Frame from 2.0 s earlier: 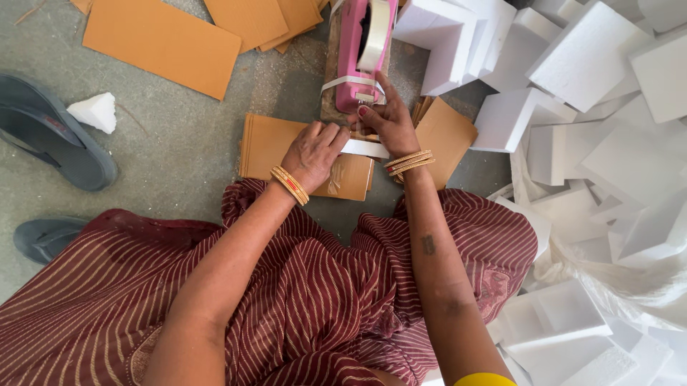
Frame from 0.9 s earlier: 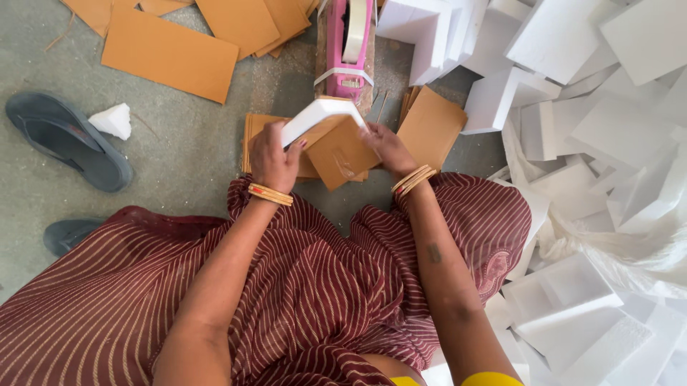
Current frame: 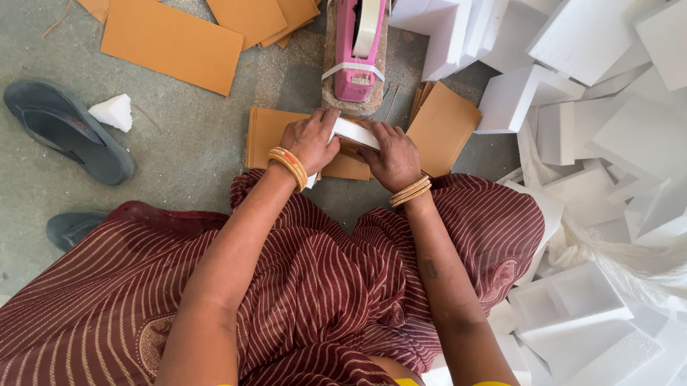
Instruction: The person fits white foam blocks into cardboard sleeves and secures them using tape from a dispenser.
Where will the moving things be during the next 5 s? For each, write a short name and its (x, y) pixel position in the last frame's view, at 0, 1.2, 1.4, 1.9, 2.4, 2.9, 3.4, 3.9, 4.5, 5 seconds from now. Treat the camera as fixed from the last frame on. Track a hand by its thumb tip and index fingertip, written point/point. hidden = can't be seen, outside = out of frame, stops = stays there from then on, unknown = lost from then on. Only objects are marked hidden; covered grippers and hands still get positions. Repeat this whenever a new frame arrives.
right hand: (359, 154)/(364, 125) (348, 149)/(346, 149) (349, 142)/(346, 147) (348, 140)/(348, 154) (347, 139)/(346, 155) (345, 144)/(350, 149) (336, 178)/(339, 153) (338, 159)/(345, 136) (364, 141)/(364, 129) (357, 87)/(377, 55)

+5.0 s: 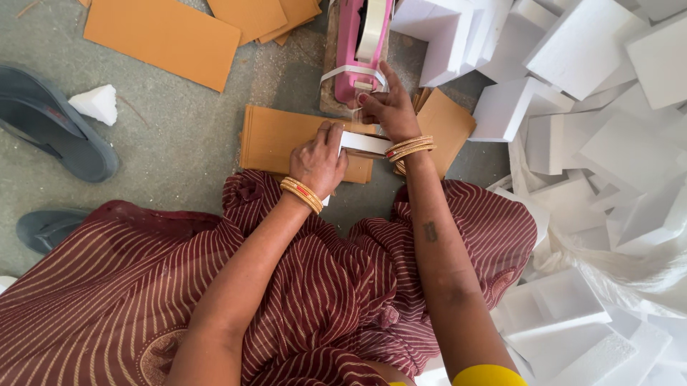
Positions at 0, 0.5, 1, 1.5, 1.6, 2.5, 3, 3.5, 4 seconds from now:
cardboard-covered white foam corner block: (351, 148) (353, 160) (356, 167) (352, 169) (350, 164) (355, 141) (362, 139) (336, 157) (299, 169)
left hand: (341, 150)/(335, 124) (340, 160)/(341, 136) (342, 165)/(345, 142) (343, 168)/(344, 144) (339, 164)/(336, 141) (326, 175)/(309, 133) (335, 206)/(312, 139) (315, 155)/(305, 134) (277, 158)/(278, 137)
right hand: (363, 98)/(383, 66) (361, 123)/(376, 90) (358, 138)/(355, 115) (352, 145)/(361, 120) (359, 144)/(363, 122) (374, 142)/(377, 118) (378, 138)/(380, 118) (359, 152)/(362, 116) (352, 175)/(351, 118)

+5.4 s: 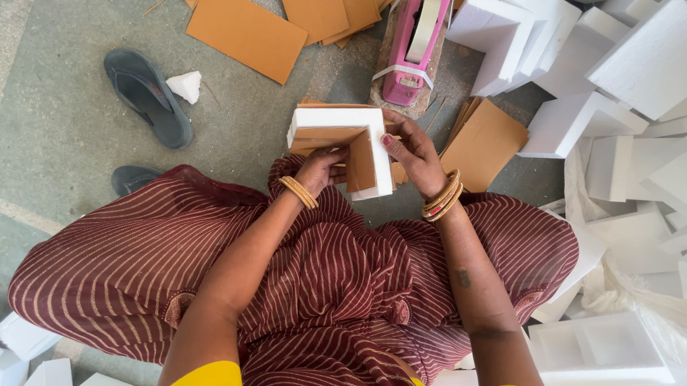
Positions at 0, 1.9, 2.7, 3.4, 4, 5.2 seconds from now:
white L-shaped foam block: (574, 121) (574, 121) (510, 145) (369, 158) (376, 151) (379, 148)
long brown cardboard sheet: (338, 150) (338, 150) (338, 150) (326, 142) (339, 134) (339, 137)
left hand: (345, 151)/(350, 147) (342, 162)/(344, 149) (319, 145)/(308, 121) (321, 137)/(307, 123) (347, 144)/(340, 113) (336, 140)/(330, 120)
right hand: (385, 139)/(382, 112) (625, 36)/outside (552, 155)/(570, 129) (374, 112)/(382, 108) (370, 115)/(377, 114) (369, 112)/(377, 111)

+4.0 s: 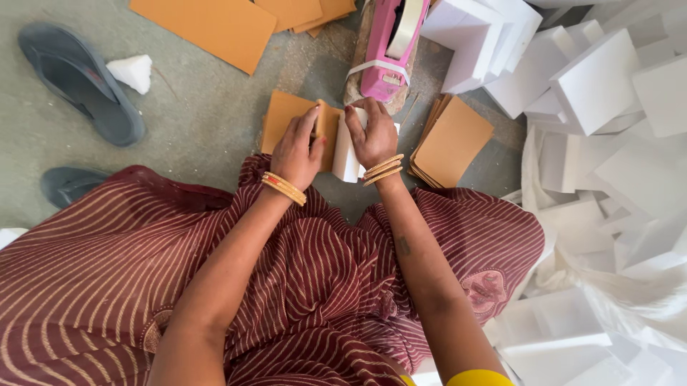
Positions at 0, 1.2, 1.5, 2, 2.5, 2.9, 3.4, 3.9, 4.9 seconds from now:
white L-shaped foam block: (355, 147) (356, 143) (358, 142) (365, 158) (360, 154) (341, 134) (347, 140) (365, 145) (360, 146)
long brown cardboard sheet: (325, 135) (319, 134) (351, 128) (397, 124) (394, 115) (358, 117) (384, 104) hidden hidden
left hand: (323, 138)/(315, 105) (308, 131)/(301, 109) (357, 147)/(332, 99) (343, 162)/(336, 122) (341, 160)/(333, 128) (325, 156)/(311, 137) (343, 138)/(323, 120) (368, 131)/(365, 109) (362, 132)/(353, 110)
right hand: (350, 108)/(355, 106) (349, 106)/(356, 103) (354, 106)/(356, 103) (402, 125)/(415, 107) (383, 160)/(400, 142) (367, 156)/(387, 146) (374, 150)/(378, 149) (384, 145)/(412, 121) (371, 133)/(382, 110)

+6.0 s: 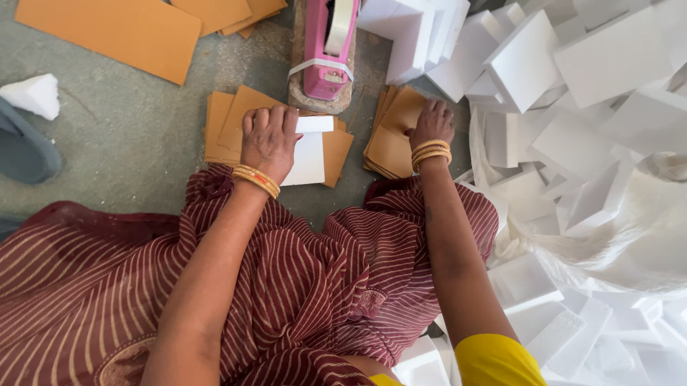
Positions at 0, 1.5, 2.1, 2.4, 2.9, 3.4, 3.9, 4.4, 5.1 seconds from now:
white L-shaped foam block: (307, 148) (302, 155) (309, 140) (306, 140) (305, 143) (294, 141) (302, 144) (310, 151) (315, 141)
short brown cardboard sheet: (400, 131) (293, 173) (295, 165) (294, 167) (297, 162) (289, 160) (295, 164) stops
left hand: (299, 134)/(292, 109) (299, 156)/(293, 120) (290, 131)/(289, 117) (302, 141)/(293, 114) (305, 142)/(299, 114) (289, 138)/(276, 107) (293, 139)/(286, 115) (301, 145)/(295, 122) (310, 138)/(306, 115)
right hand: (404, 133)/(436, 101) (309, 142)/(308, 131) (288, 202)/(291, 158) (285, 202)/(292, 158) (320, 140)/(335, 111) (317, 142)/(322, 117) (318, 141)/(325, 116) (356, 92)/(346, 88) (321, 160)/(320, 161)

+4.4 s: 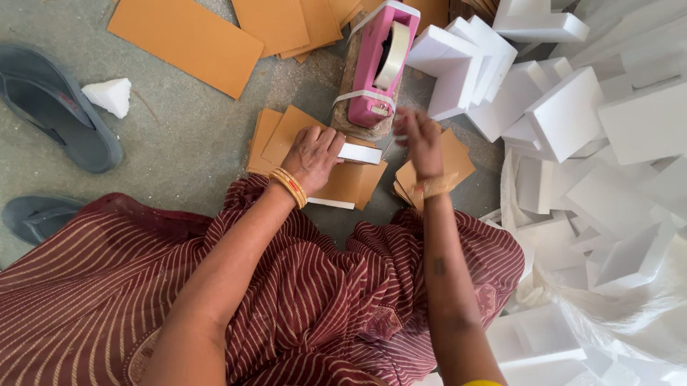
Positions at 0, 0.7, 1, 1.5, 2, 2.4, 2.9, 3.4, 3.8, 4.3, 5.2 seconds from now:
white L-shaped foam block: (347, 167) (353, 159) (360, 159) (357, 165) (358, 163) (353, 162) (350, 178) (335, 138) (351, 148) (357, 161) (356, 154)
short brown cardboard sheet: (339, 183) (337, 179) (344, 180) (347, 182) (352, 179) (350, 175) (344, 193) (326, 140) (348, 167) (352, 179) (345, 176)
left hand: (339, 160)/(337, 138) (348, 155)/(349, 133) (347, 153)/(352, 135) (337, 153)/(350, 134) (335, 152)/(348, 132) (331, 153)/(347, 134) (334, 164)/(344, 145) (311, 162)/(296, 161) (334, 178)/(328, 165) (337, 150)/(351, 128) (344, 149)/(349, 128)
right hand: (401, 119)/(391, 113) (354, 177)/(354, 178) (360, 162)/(357, 163) (373, 163)/(387, 153) (371, 121)/(389, 88) (361, 133)/(387, 93) (371, 143)/(373, 135) (359, 174)/(390, 135) (368, 157)/(367, 121) (382, 139)/(393, 118) (351, 164)/(350, 165)

